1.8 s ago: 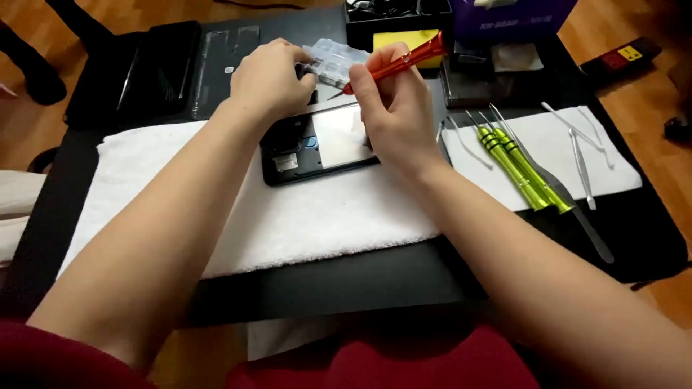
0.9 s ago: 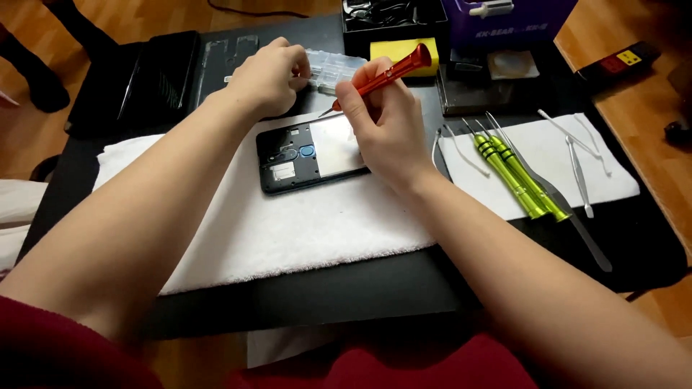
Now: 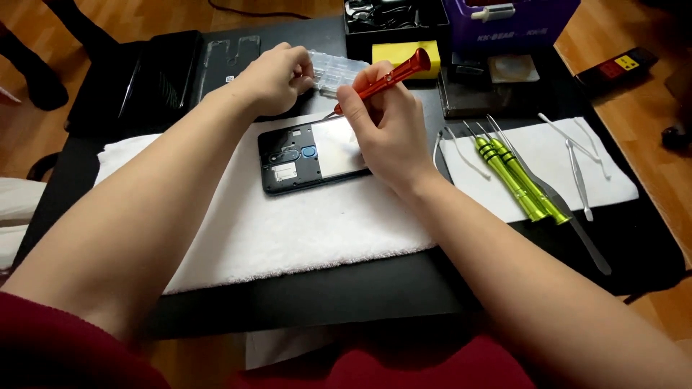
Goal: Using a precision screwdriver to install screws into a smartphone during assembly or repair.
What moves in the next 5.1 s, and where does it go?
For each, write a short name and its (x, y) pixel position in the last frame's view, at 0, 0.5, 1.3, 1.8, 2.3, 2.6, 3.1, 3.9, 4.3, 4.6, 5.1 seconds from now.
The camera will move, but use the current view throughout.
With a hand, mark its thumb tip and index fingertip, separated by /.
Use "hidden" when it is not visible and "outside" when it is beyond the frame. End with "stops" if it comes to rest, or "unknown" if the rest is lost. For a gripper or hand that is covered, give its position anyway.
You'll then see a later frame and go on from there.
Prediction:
red precision screwdriver: (382, 82) (379, 83) (374, 88) (372, 90) (372, 90) (373, 87) (340, 77) (313, 98) (317, 97) (316, 98) (310, 99)
clear plastic screw box: (335, 73) (336, 74) (336, 73) (339, 73) (340, 72) (323, 65) stops
left hand: (311, 81)/(311, 81) (309, 83)/(312, 83) (310, 84)/(318, 75) (314, 80)/(311, 75) (315, 79)/(315, 76) (284, 62)/(287, 55) (256, 149)/(260, 148) (255, 149)/(255, 152) stops
right hand: (341, 89)/(355, 100) (337, 91)/(351, 102) (335, 95)/(349, 107) (334, 98)/(346, 108) (334, 100)/(348, 109) (335, 94)/(348, 105) (297, 81)/(308, 93) (275, 105)/(290, 109) (281, 103)/(293, 111) (280, 106)/(293, 112) (272, 113)/(286, 114)

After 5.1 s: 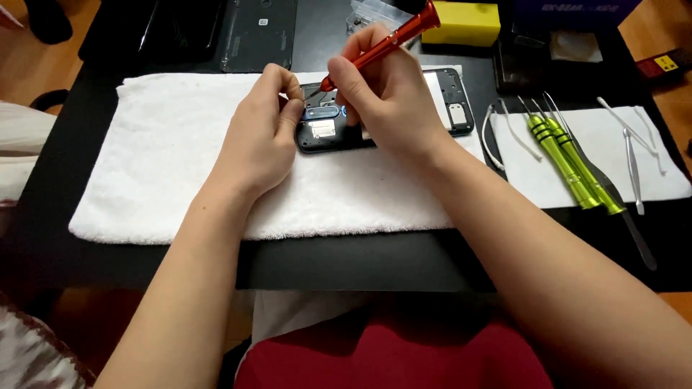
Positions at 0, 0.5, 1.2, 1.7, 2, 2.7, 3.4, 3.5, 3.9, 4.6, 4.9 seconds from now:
red precision screwdriver: (375, 51) (326, 34) (377, 50) (367, 69) (366, 68) (369, 68) (391, 47) (392, 46) (398, 40) stops
left hand: (294, 103)/(294, 105) (296, 103)/(288, 98) (314, 136)/(307, 128) (308, 129)/(309, 140) (308, 130)/(297, 125) (288, 128)/(295, 131) (303, 101)/(297, 101) (309, 104)/(301, 106) (324, 107)/(320, 99) (322, 103)/(334, 95) (319, 102)/(330, 95)
right hand: (331, 62)/(344, 66) (293, 50)/(314, 59) (339, 53)/(352, 73) (330, 80)/(346, 90) (329, 80)/(347, 90) (332, 81)/(348, 92) (355, 43)/(366, 60) (357, 41)/(366, 61) (361, 41)/(367, 57) (364, 42)/(370, 56) (360, 46)/(367, 57)

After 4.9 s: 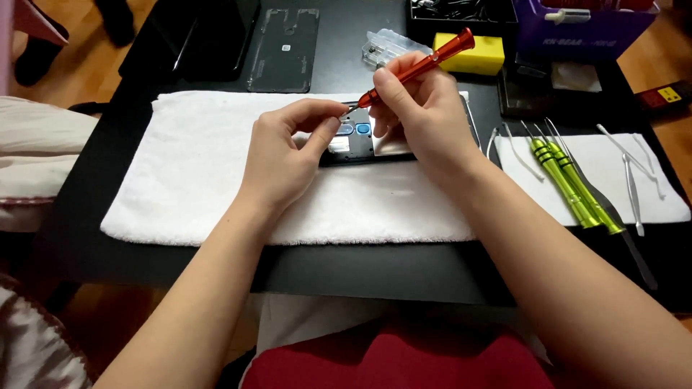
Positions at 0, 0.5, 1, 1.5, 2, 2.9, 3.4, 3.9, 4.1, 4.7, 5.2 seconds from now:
red precision screwdriver: (412, 71) (387, 66) (319, 54) (308, 66) (309, 68) (309, 69) (306, 72) (317, 61) (316, 62) (319, 68) (341, 75)
left hand: (338, 120)/(348, 114) (329, 122)/(340, 115) (288, 137)/(321, 107) (282, 144)/(310, 112) (287, 147)/(321, 117) (317, 131)/(324, 112) (326, 131)/(323, 114) (315, 131)/(324, 116) (298, 132)/(323, 116) (297, 129)/(319, 118) (294, 127)/(318, 113)
right hand: (378, 72)/(384, 81) (346, 70)/(365, 88) (296, 68)/(312, 64) (288, 91)/(315, 89) (289, 94)/(314, 91) (297, 95)/(309, 97) (294, 95)/(308, 98) (300, 83)/(312, 89) (297, 87)/(312, 94) (299, 87)/(310, 92) (314, 91)/(325, 96)

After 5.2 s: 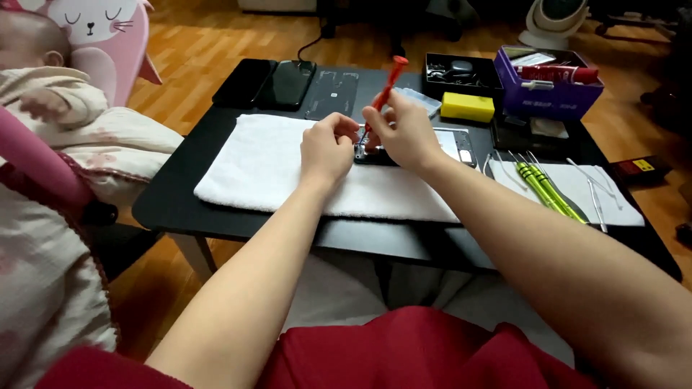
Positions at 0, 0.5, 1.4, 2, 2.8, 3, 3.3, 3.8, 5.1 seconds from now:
red precision screwdriver: (381, 100) (407, 104) (405, 138) (406, 139) (410, 138) (412, 139) (412, 151) (396, 103) (406, 112)
opened smartphone: (413, 148) (414, 146) (401, 152) (403, 153) (411, 157) (413, 159) (416, 170) stops
left hand: (339, 140)/(358, 131) (360, 149)/(360, 149) (336, 132)/(336, 131) (350, 141)/(346, 131) (349, 144)/(348, 136) (350, 144)/(349, 136) (350, 145)/(349, 137) (354, 132)/(353, 120) (353, 133)/(356, 120)
right hand: (362, 109)/(367, 115) (387, 106)/(384, 117) (382, 173)/(389, 139) (386, 174)/(387, 145) (388, 176)/(395, 146) (391, 179)/(393, 149) (393, 196)/(392, 160) (382, 99)/(365, 112) (391, 108)/(376, 115)

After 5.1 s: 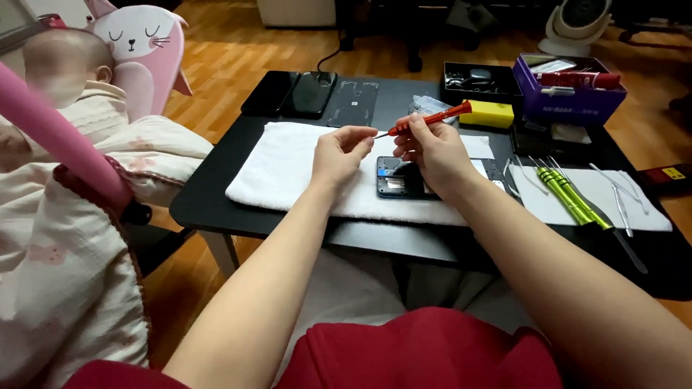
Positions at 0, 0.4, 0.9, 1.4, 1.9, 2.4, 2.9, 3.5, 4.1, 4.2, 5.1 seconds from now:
red precision screwdriver: (426, 120) (426, 119) (402, 98) (385, 115) (388, 115) (386, 117) (384, 116) (386, 116) stops
left hand: (374, 140)/(377, 128) (374, 140)/(378, 128) (383, 153)/(387, 134) (362, 172)/(375, 137) (360, 173)/(369, 139) (364, 173)/(374, 149) (384, 149)/(382, 139) (380, 142)/(393, 136) (391, 163)/(385, 142) (388, 162)/(386, 142) (384, 161)/(384, 125)
right hand: (412, 116)/(397, 123) (409, 116)/(400, 120) (383, 114)/(388, 117) (373, 134)/(374, 134) (374, 133)/(374, 130) (375, 136)/(376, 134) (366, 131)/(379, 136) (380, 134)/(374, 122) (376, 138)/(388, 137) (372, 138)/(382, 141) (382, 137)/(380, 126)

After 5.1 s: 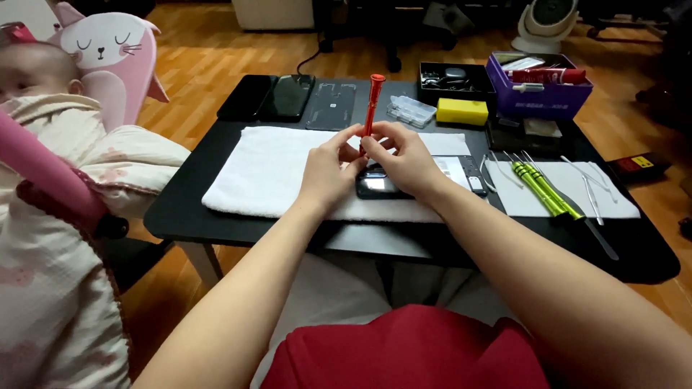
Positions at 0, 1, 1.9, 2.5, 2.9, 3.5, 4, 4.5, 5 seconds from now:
red precision screwdriver: (369, 119) (363, 118) (365, 119) (364, 118) (366, 117) (353, 119) (364, 117) (352, 119) (369, 117)

